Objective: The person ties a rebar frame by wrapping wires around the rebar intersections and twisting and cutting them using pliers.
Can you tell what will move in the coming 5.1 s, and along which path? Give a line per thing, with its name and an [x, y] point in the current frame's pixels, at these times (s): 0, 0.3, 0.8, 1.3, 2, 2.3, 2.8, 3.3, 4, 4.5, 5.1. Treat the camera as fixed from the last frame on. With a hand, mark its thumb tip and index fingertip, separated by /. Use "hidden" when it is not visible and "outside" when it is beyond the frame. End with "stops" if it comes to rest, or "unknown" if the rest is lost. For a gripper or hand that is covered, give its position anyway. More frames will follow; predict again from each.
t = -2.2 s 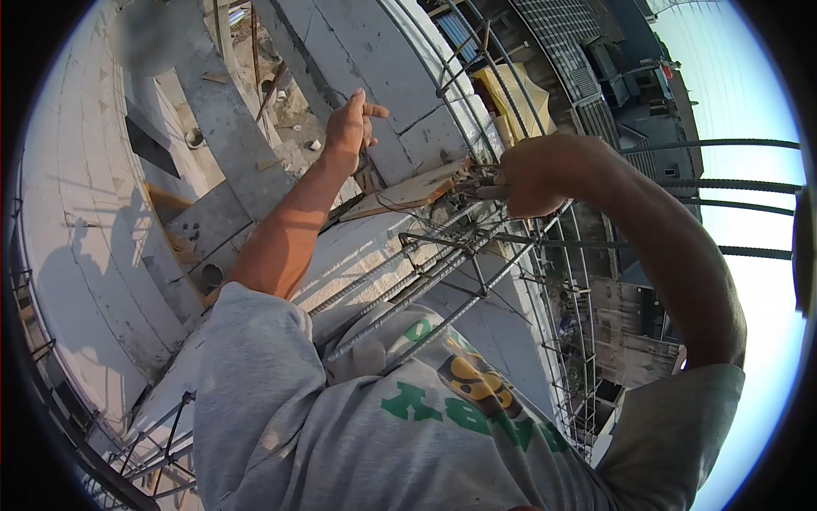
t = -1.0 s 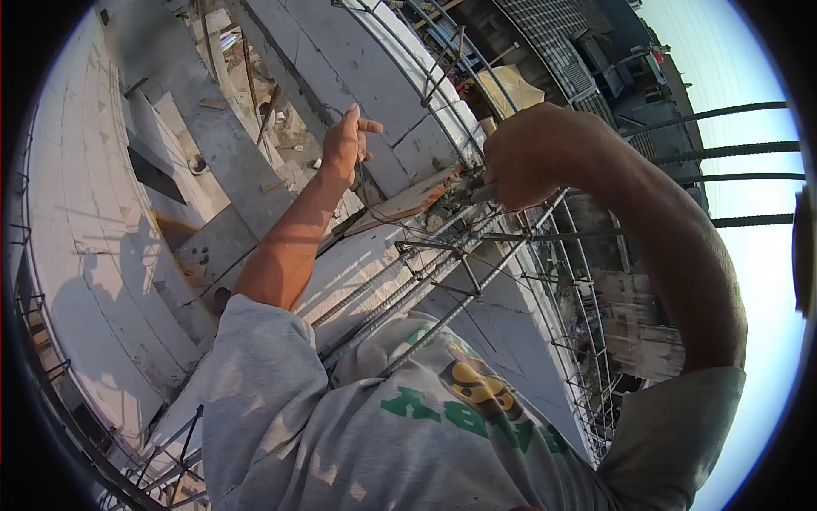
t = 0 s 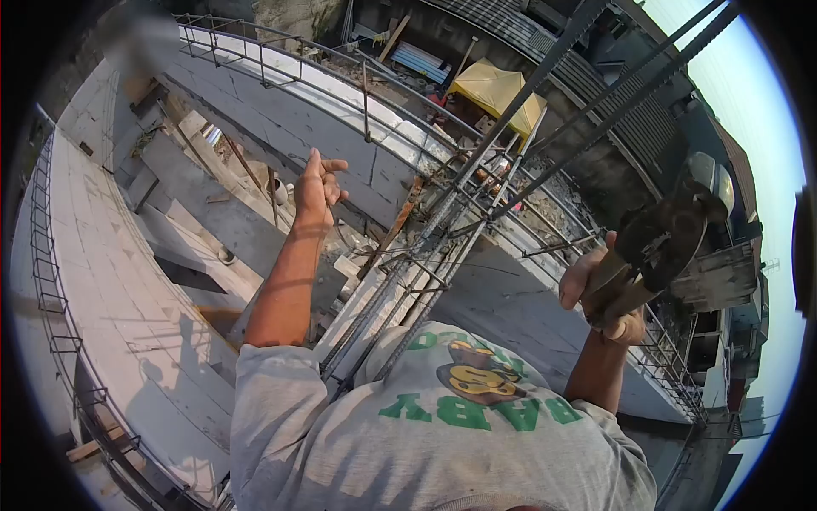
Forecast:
dark metal pliers: [648, 253] [662, 290] [653, 261] [575, 279] [600, 274] stops
bunch of thin tie wires: [327, 211] [357, 202] [360, 211] [355, 210] [392, 180] [418, 178] [465, 183] [455, 209] [469, 240] [472, 260] [426, 169]
single thin tie wire: hidden hidden hidden hidden hidden hidden [529, 230] [507, 256] [520, 239] [508, 240] [493, 196]
left hand: [310, 150]/[342, 164] [348, 137]/[377, 160] [362, 147]/[391, 171] [353, 145]/[385, 164] [361, 105]/[397, 126] [387, 95]/[430, 115] [466, 150]/[475, 166] [485, 207]/[481, 208] [498, 210]/[491, 243] [498, 222]/[492, 256] [430, 169]/[431, 156]
right hand: [618, 336]/[591, 242] [657, 279]/[654, 261] [654, 245]/[650, 250] [585, 244]/[594, 254] [539, 237]/[527, 229] [455, 271]/[458, 239] [547, 260]/[546, 240] [518, 283]/[517, 267] [536, 252]/[535, 239] [515, 261]/[515, 246] [562, 233]/[552, 219]

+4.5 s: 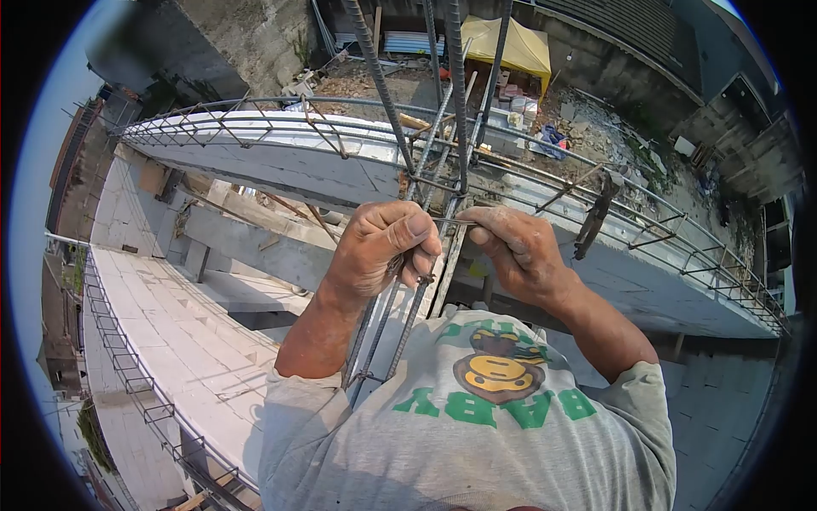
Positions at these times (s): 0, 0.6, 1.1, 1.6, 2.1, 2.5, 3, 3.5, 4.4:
bunch of thin tie wires: [402, 259] [361, 178] [371, 190] [372, 184] [374, 180] [375, 177] [378, 179] [369, 184] [363, 189]
single thin tie wire: [449, 221] [416, 182] [369, 177] [377, 188] [383, 198] [387, 205] [429, 222] [416, 216] [419, 207]
left hand: [414, 212]/[431, 245] [361, 179]/[364, 163] [357, 179]/[376, 179] [379, 185]/[381, 179] [410, 192]/[404, 181] [407, 201]/[403, 196] [409, 187]/[410, 179] [413, 182]/[417, 191] [414, 194]/[410, 198]
right hand: [474, 237]/[469, 221] [486, 198]/[476, 184] [384, 195]/[385, 184] [346, 178]/[347, 174] [377, 185]/[379, 177] [330, 296]/[310, 290] [451, 259]/[450, 239] [425, 238]/[429, 237] [433, 230]/[439, 231]

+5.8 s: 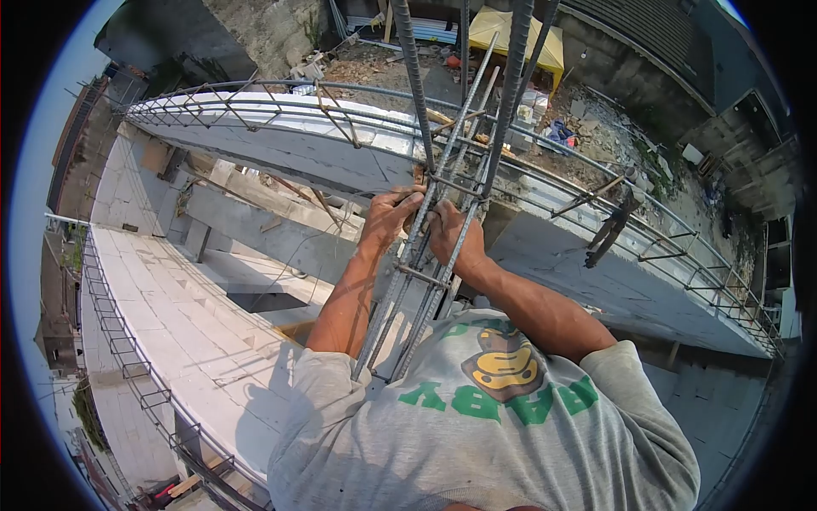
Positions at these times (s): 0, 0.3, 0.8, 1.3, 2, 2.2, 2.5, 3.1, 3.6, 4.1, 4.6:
bunch of thin tie wires: [373, 217] [376, 225] [379, 252] [380, 259] [378, 266] [378, 266] [378, 268] [375, 274] [380, 279] [378, 278] [377, 260]
single thin tie wire: [428, 207] [426, 204] [427, 206] [423, 219] [419, 222] [420, 221] [419, 220] [423, 220] [420, 223] [422, 222] [428, 216]
left hand: [421, 199]/[423, 196] [417, 207]/[420, 198] [421, 218]/[422, 206] [420, 229]/[424, 212] [414, 197]/[418, 209] [415, 201]/[421, 214] [417, 203]/[424, 216] [416, 206]/[423, 222] [419, 202]/[421, 216] [406, 199]/[415, 211] [410, 194]/[419, 206]
right hand: [431, 217]/[438, 215] [430, 214]/[439, 210] [430, 219]/[439, 208] [426, 225]/[415, 220] [429, 221]/[416, 217] [426, 227]/[418, 227] [424, 226]/[423, 231] [427, 229]/[425, 215] [430, 230]/[422, 226] [429, 229]/[424, 217] [493, 264]/[486, 237]

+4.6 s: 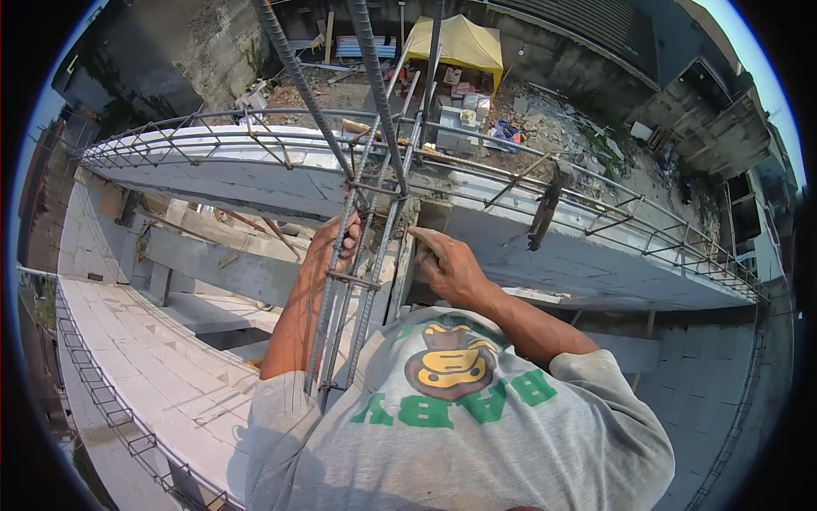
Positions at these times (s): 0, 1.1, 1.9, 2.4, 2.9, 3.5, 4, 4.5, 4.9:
dark metal pliers: hidden [624, 147] [393, 260] [399, 257] [363, 259] [258, 189] [283, 206] [274, 225] [280, 234]
bunch of thin tie wires: [319, 275] [333, 289] [354, 285] [355, 287] [357, 290] [362, 285] [368, 291] stops
single thin tie wire: [361, 225] [368, 222] [360, 218] [358, 220] [358, 221] [356, 218] [355, 219] [337, 228] [338, 226]
left hand: [342, 206]/[351, 217] [350, 217]/[362, 216] [357, 222]/[362, 222] [354, 220]/[357, 227] [353, 221]/[360, 227] [352, 222]/[360, 231] [350, 223]/[362, 225] [345, 225]/[357, 230] [349, 227]/[361, 235]
right hand: [426, 260]/[416, 235] [616, 163]/[599, 163] [398, 278]/[400, 279] [434, 278]/[385, 275] [371, 290]/[345, 285] [251, 212]/[248, 198] [283, 222]/[276, 215] [271, 241]/[262, 236] [264, 259]/[276, 249]

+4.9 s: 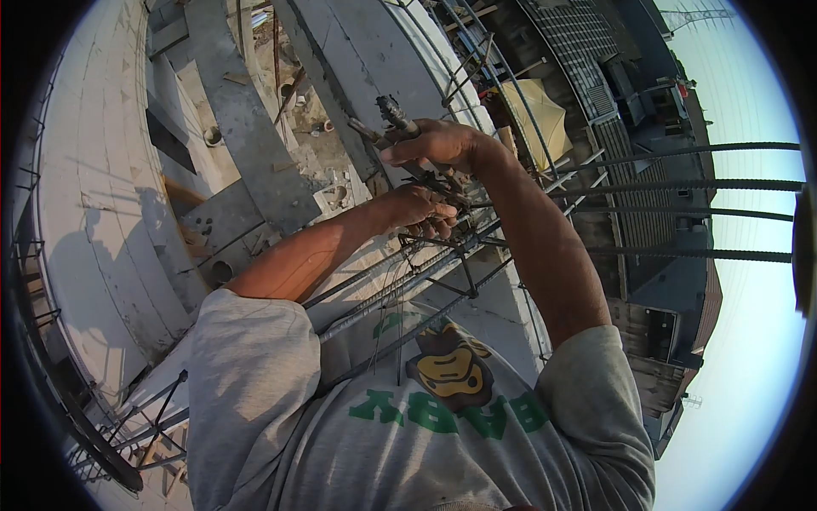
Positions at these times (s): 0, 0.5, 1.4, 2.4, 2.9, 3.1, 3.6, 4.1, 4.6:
dark metal pliers: [411, 153] [401, 123] [398, 119] [363, 122] [417, 144] [418, 138] [419, 137] [378, 106] [434, 128]
bunch of thin tie wires: [406, 266] [376, 232] [341, 220] [349, 103] [353, 88] [354, 73] [358, 70] [364, 70] [389, 122]
left hand: [457, 213]/[449, 223] [456, 207]/[448, 210] [458, 172]/[454, 159] [426, 154]/[437, 158] [451, 158]/[456, 161] [450, 158]/[458, 159] [448, 160]/[455, 157] [448, 165]/[447, 157] [455, 178]/[462, 155]
right hand: [385, 158]/[384, 155] [380, 128]/[397, 131] [368, 131]/[411, 111] [383, 137]/[379, 90] [370, 116]/[370, 123] [371, 103]/[377, 118] [376, 109]/[380, 113] [349, 127]/[394, 103] [411, 62]/[387, 82]

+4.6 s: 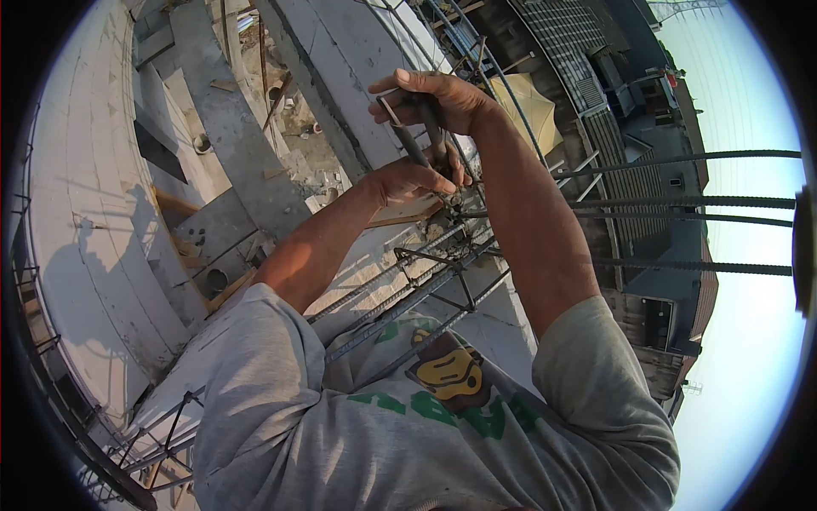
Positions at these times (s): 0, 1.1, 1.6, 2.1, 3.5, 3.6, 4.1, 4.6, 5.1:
dark metal pliers: [428, 141] [439, 146] [451, 141] [451, 129] [443, 139] [440, 142] [439, 147] [428, 112] [432, 136]
left hand: [450, 190]/[456, 166] [472, 178]/[469, 160] [481, 175]/[431, 132] [464, 154]/[442, 131] [454, 149]/[467, 165] [450, 151]/[467, 164] [466, 171]/[445, 152] [458, 142]/[456, 139] [455, 173]/[462, 149]
right hand: [402, 73]/[377, 92] [406, 109]/[405, 110] [426, 81]/[426, 83] [400, 90]/[432, 64] [412, 83]/[409, 70] [407, 79]/[398, 81] [401, 89]/[408, 96] [379, 89]/[430, 85] [418, 60]/[385, 81]

